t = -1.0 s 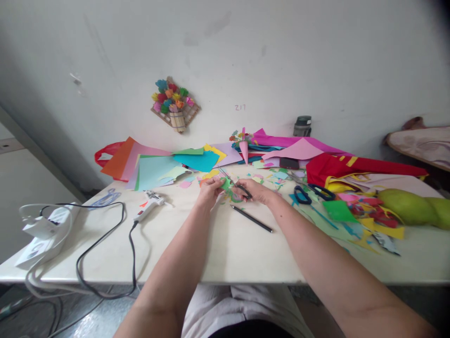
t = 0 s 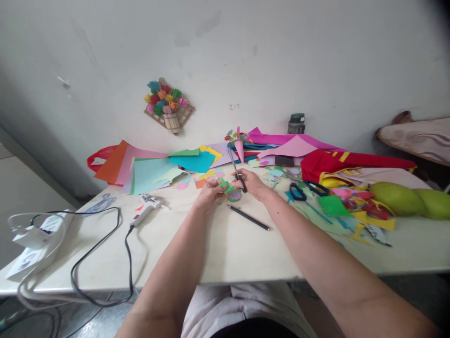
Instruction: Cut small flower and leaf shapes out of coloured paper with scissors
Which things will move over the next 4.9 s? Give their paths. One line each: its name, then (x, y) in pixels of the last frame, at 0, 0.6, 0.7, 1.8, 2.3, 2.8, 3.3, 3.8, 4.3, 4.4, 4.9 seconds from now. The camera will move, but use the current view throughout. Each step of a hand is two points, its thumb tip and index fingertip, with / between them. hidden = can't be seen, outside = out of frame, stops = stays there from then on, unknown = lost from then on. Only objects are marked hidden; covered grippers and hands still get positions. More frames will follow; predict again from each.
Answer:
black-handled scissors: (238, 175) (239, 175) (239, 175) (235, 178) (233, 184) (233, 185) (234, 187) stops
left hand: (229, 187)/(224, 187) (228, 185)/(221, 187) (227, 184)/(221, 187) (226, 183)/(222, 184) (222, 180)/(220, 181) (221, 181)/(218, 182) (221, 184)/(217, 186) stops
right hand: (231, 185)/(233, 176) (234, 183)/(234, 175) (233, 184)/(234, 175) (229, 188)/(230, 179) (224, 191)/(229, 188) (227, 191)/(234, 194) (234, 193)/(236, 196) stops

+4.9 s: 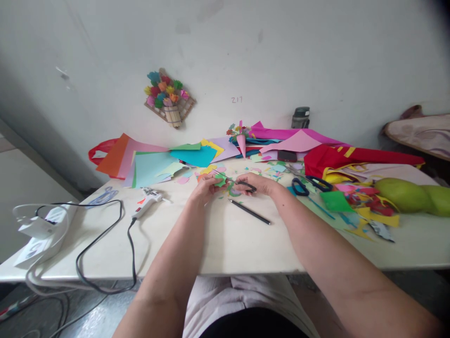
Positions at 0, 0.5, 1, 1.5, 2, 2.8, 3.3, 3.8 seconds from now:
black-handled scissors: (237, 182) (238, 174) (239, 170) (241, 168) (239, 172) (248, 162) (267, 153) (258, 163)
small green paper cutout: (220, 179) (222, 177) (226, 175) (230, 176) (227, 179) (232, 173) hidden hidden
left hand: (223, 180)/(221, 179) (222, 177)/(220, 178) (222, 175)/(224, 173) (220, 170)/(224, 177) (227, 178)/(222, 180) (230, 177)/(228, 178) (222, 174)/(220, 175) (227, 184)/(224, 181)
right hand: (237, 188)/(239, 190) (233, 183)/(235, 178) (233, 179)/(234, 170) (234, 175)/(236, 169) (234, 178)/(233, 171) (239, 167)/(239, 164) (254, 156)/(260, 153) (252, 171)/(252, 164)

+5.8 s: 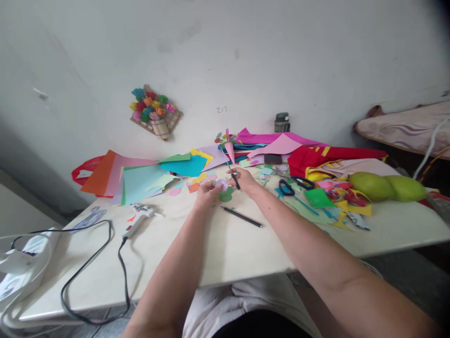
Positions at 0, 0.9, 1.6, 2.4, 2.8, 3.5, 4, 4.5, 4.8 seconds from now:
black-handled scissors: (233, 176) (229, 180) (225, 188) stops
right hand: (228, 183)/(227, 174) (222, 187)/(224, 181) (218, 195)/(224, 195) stops

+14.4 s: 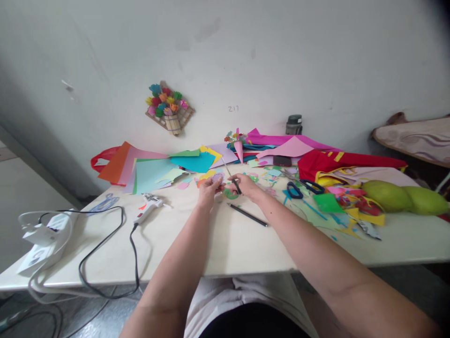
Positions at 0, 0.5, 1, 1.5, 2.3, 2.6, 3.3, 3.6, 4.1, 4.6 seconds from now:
right hand: (225, 188)/(228, 182) (229, 190)/(237, 193) (232, 192)/(237, 194) (233, 193)/(237, 193) (232, 192)/(239, 193) (233, 193)/(238, 194) (236, 193)/(239, 194) (238, 192)/(242, 193) (234, 192)/(235, 194) (235, 193)/(235, 194)

